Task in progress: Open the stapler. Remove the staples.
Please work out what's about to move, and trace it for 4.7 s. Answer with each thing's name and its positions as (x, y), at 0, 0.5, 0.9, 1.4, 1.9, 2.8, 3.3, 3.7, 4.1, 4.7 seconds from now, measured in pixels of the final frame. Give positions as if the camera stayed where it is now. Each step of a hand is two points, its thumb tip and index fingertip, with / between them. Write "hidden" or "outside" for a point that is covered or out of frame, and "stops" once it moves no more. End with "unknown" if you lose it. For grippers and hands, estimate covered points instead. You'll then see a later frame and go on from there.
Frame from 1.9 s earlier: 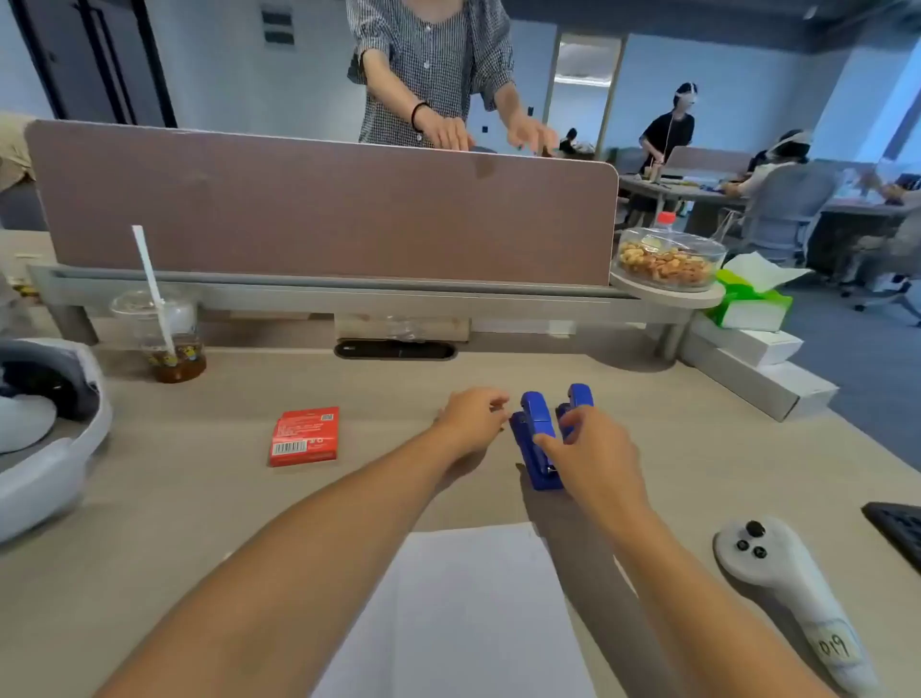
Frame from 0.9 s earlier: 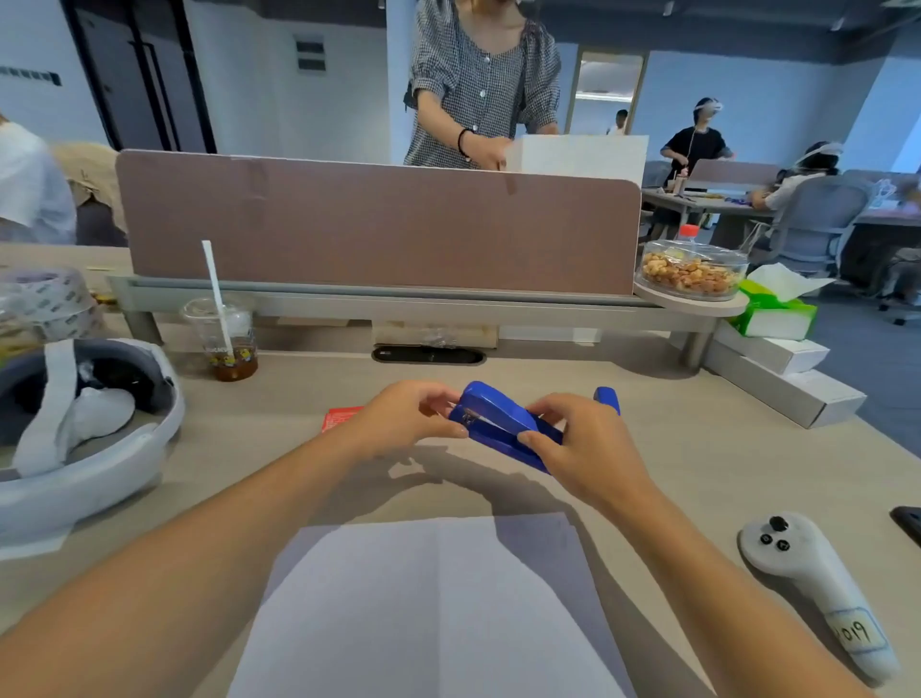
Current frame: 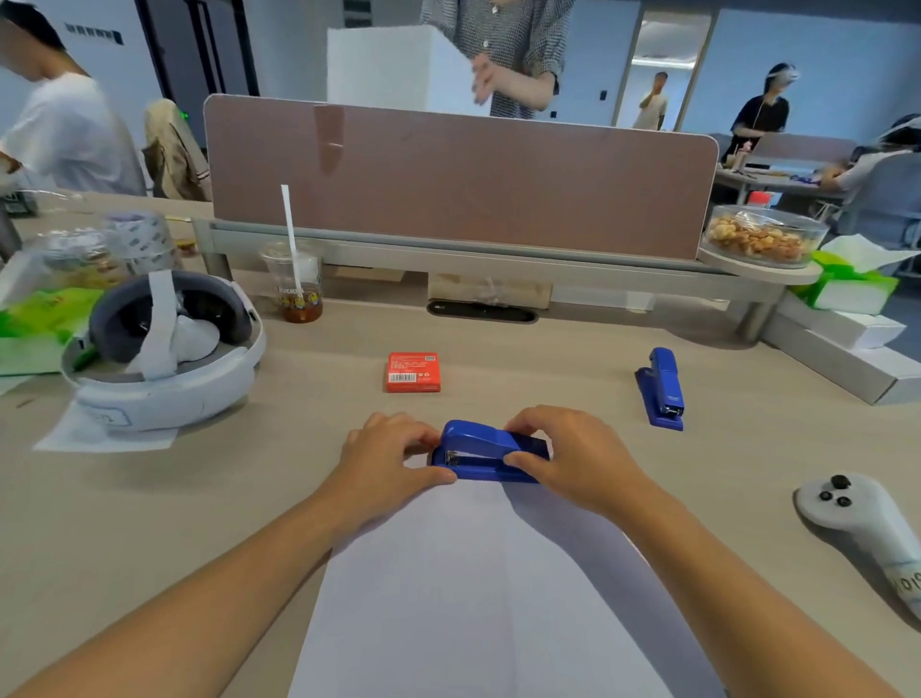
blue stapler: (489, 452) (470, 451) (483, 452) (510, 455) (542, 459) (534, 462) stops
red staple box: (413, 373) (413, 373) (413, 373) (413, 373) (413, 373) (419, 362) (427, 378) (437, 365) (442, 362) (452, 360)
left hand: (457, 467)/(452, 444) (457, 467)/(452, 442) (455, 467)/(449, 443) (452, 469)/(445, 443) (464, 465)/(456, 441) (460, 372)/(398, 337) (447, 401)/(431, 352) (460, 396)/(445, 334) (461, 397)/(451, 329) (469, 398)/(461, 327)
right hand: (508, 449)/(500, 433) (456, 438)/(451, 419) (469, 422)/(464, 402) (557, 397)/(560, 384) (617, 470)/(605, 452) (488, 382)/(490, 386) (495, 379)/(487, 384) (474, 368)/(471, 367) (466, 369)/(471, 365) (478, 364)/(479, 371)

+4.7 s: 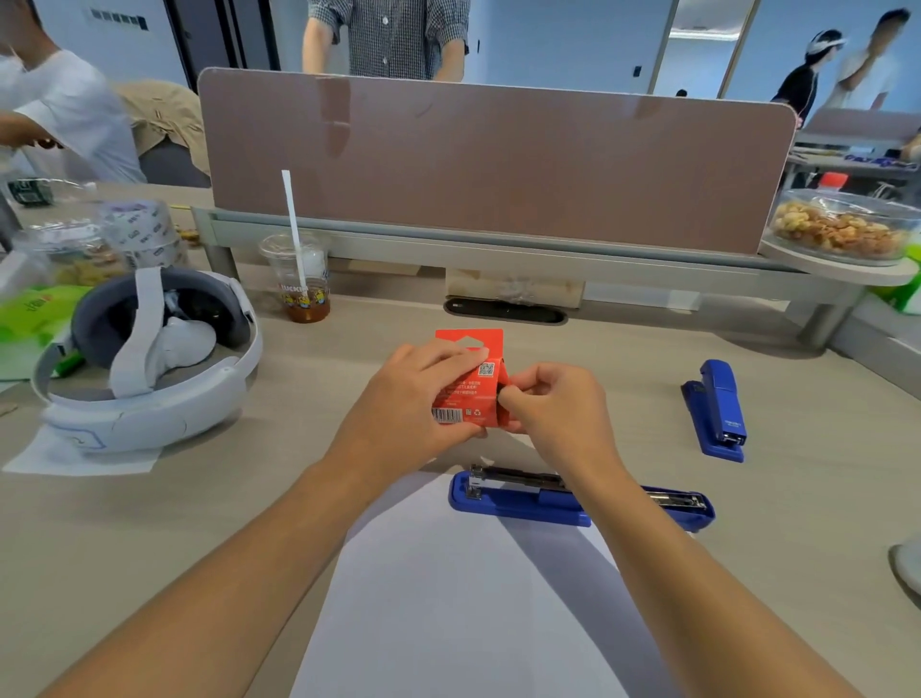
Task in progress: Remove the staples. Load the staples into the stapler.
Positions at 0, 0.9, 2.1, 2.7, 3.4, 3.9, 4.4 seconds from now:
red staple box: (468, 379) (457, 376) (463, 386) (447, 385) (435, 397) stops
silver strip of staples: hidden hidden hidden (490, 412) (521, 409) (525, 406) (515, 398)
left hand: (487, 423)/(479, 339) (483, 420)/(465, 341) (482, 432)/(475, 348) (471, 425)/(462, 345) (465, 403)/(457, 352) (518, 404)/(521, 392) (513, 399)/(519, 386)
right hand: (498, 383)/(499, 392) (487, 384)/(488, 371) (480, 411)/(489, 405) (503, 412)/(506, 406) (537, 403)/(535, 410) (530, 392)/(525, 394) (524, 398)/(525, 390)

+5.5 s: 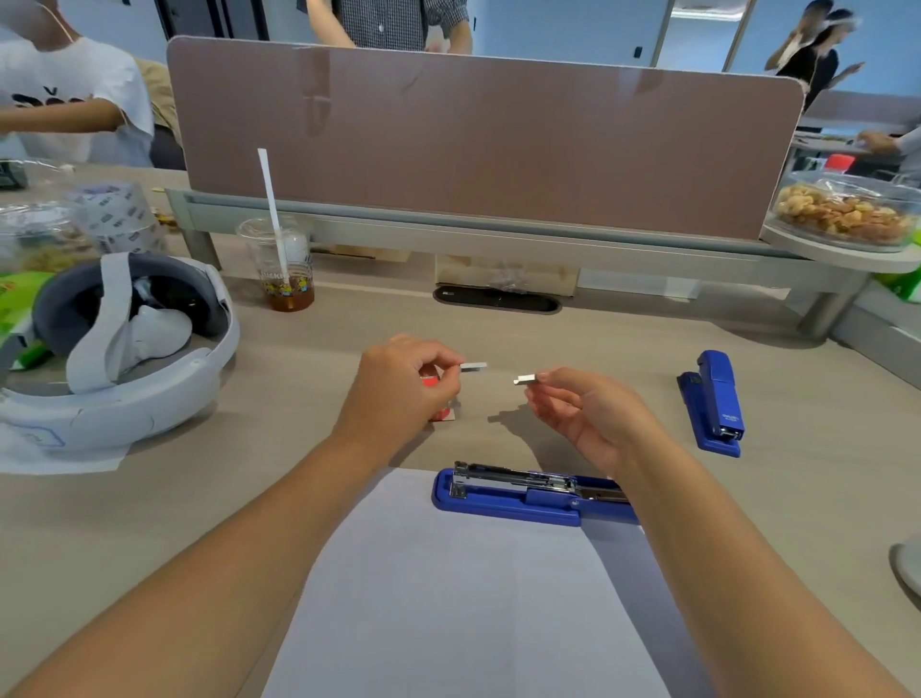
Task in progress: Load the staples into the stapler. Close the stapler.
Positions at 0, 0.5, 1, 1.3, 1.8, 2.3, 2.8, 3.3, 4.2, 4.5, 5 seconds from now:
blue stapler: (554, 498) (554, 498) (554, 498) (554, 498) (554, 498) (554, 498) (532, 496) (531, 497) (536, 494) (549, 486) (554, 485)
silver strip of staples: (527, 380) (524, 370) (517, 382) (512, 398) (487, 411) (493, 449) (495, 468) (498, 470) (486, 472) stops
silver strip of staples: (471, 367) (454, 386) hidden hidden hidden (449, 400) stops
left hand: (452, 368)/(460, 362) (447, 378)/(440, 390) (453, 387)/(452, 394) (495, 404)/(494, 377) (468, 404)/(474, 403) (452, 441)/(461, 427) (450, 473)/(468, 443) (465, 500)/(469, 468) (463, 500)/(463, 470) stops
right hand: (534, 377)/(532, 375) (533, 364)/(536, 358) (523, 371)/(529, 367) (520, 387)/(524, 383) (486, 420)/(480, 395) (487, 454)/(485, 441) (496, 469)/(496, 465) (497, 468)/(494, 467) (502, 481)/(504, 444) (615, 518)/(612, 492) (644, 472)/(656, 441)

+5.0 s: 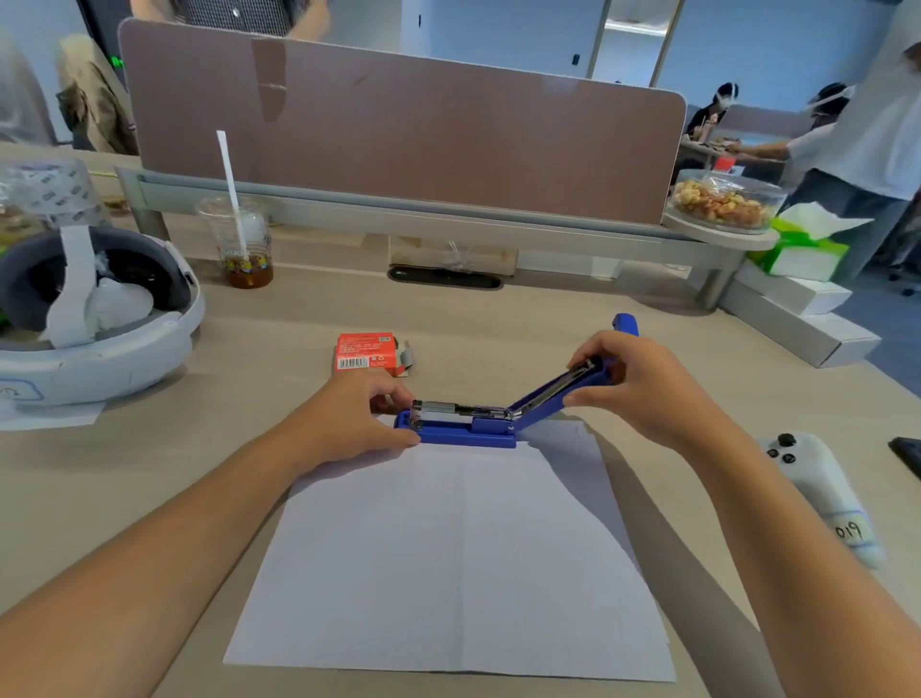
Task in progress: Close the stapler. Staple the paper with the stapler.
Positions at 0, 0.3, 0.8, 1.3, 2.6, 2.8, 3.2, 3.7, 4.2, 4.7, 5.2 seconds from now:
blue stapler: (497, 423) (480, 421) (449, 420) (442, 424) (595, 415) (622, 414) (625, 417) (633, 412) (632, 420) (602, 394) (566, 414)
creased white paper sheets: (460, 540) (460, 540) (460, 540) (460, 540) (460, 540) (460, 540) (458, 525) (457, 527) (463, 515) (453, 497) (453, 516)
left hand: (419, 433)/(418, 412) (421, 433)/(419, 409) (419, 433)/(428, 410) (421, 436)/(426, 411) (568, 383)/(572, 351) (575, 444)/(560, 378) (535, 466)/(528, 411) (537, 467)/(544, 414) (523, 421)/(518, 419) (476, 377)/(473, 393) (486, 388)/(483, 408)
right hand: (562, 395)/(570, 369) (507, 367)/(518, 334) (416, 404)/(417, 381) (414, 405)/(414, 397) (597, 373)/(576, 387) (635, 363)/(611, 405) (640, 363)/(621, 401) (656, 360)/(629, 397) (632, 373)/(627, 397) (576, 386)/(590, 373) (546, 426)/(555, 397)

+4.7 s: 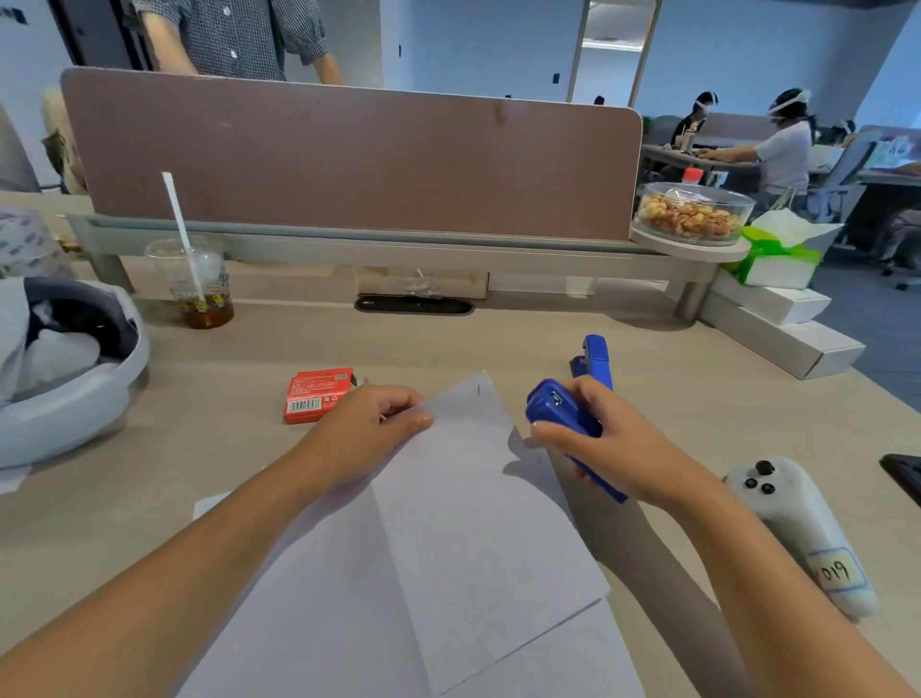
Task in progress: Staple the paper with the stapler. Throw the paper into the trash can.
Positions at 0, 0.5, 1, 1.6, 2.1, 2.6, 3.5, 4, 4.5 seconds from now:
blue stapler: (568, 425) (526, 447) (525, 441) (522, 442) (504, 450) (507, 448) (616, 450) (693, 387) (684, 405)
creased white paper sheets: (410, 547) (408, 569) (404, 565) (403, 562) (400, 560) (397, 557) (398, 562) (467, 543) (495, 519)
left hand: (428, 416)/(425, 434) (437, 428)/(435, 450) (440, 424)/(440, 445) (441, 432)/(446, 450) (471, 454)/(485, 421) (474, 453)/(483, 423) (441, 419)/(443, 429) (511, 413)/(504, 429) (533, 397)/(531, 411)
right hand: (528, 424)/(546, 408) (495, 470)/(510, 436) (496, 457)/(502, 429) (490, 455)/(497, 428) (471, 471)/(478, 437) (472, 471)/(480, 435) (608, 386)/(583, 418) (669, 354)/(688, 367) (667, 380)/(682, 383)

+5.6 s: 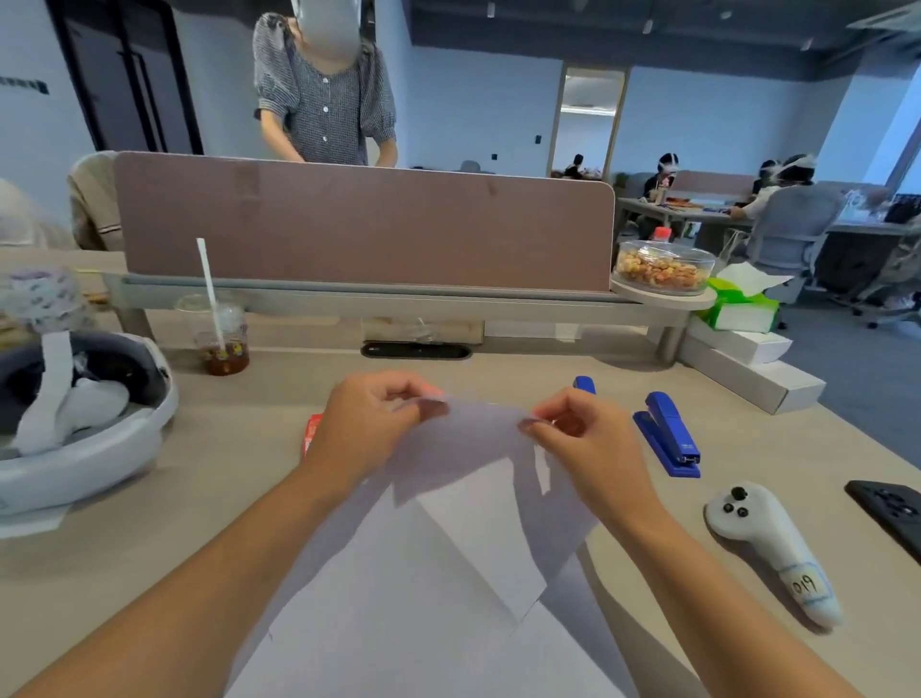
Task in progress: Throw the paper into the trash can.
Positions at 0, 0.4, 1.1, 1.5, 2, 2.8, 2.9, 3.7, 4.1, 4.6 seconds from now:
creased white paper sheets: (439, 525) (429, 572) (426, 504) (455, 522) (462, 491) (862, 549) outside hidden hidden hidden
left hand: (442, 403)/(444, 403) (375, 466)/(402, 461) (353, 404)/(345, 388) (408, 472)/(388, 392) (414, 439)/(411, 422) (647, 411)/(642, 392) (764, 481)/(742, 444) outside outside outside
right hand: (522, 421)/(527, 423) (521, 461)/(521, 463) (499, 460)/(518, 429) (524, 443)/(517, 416) (543, 440)/(542, 422) (859, 453)/(857, 450) outside unknown

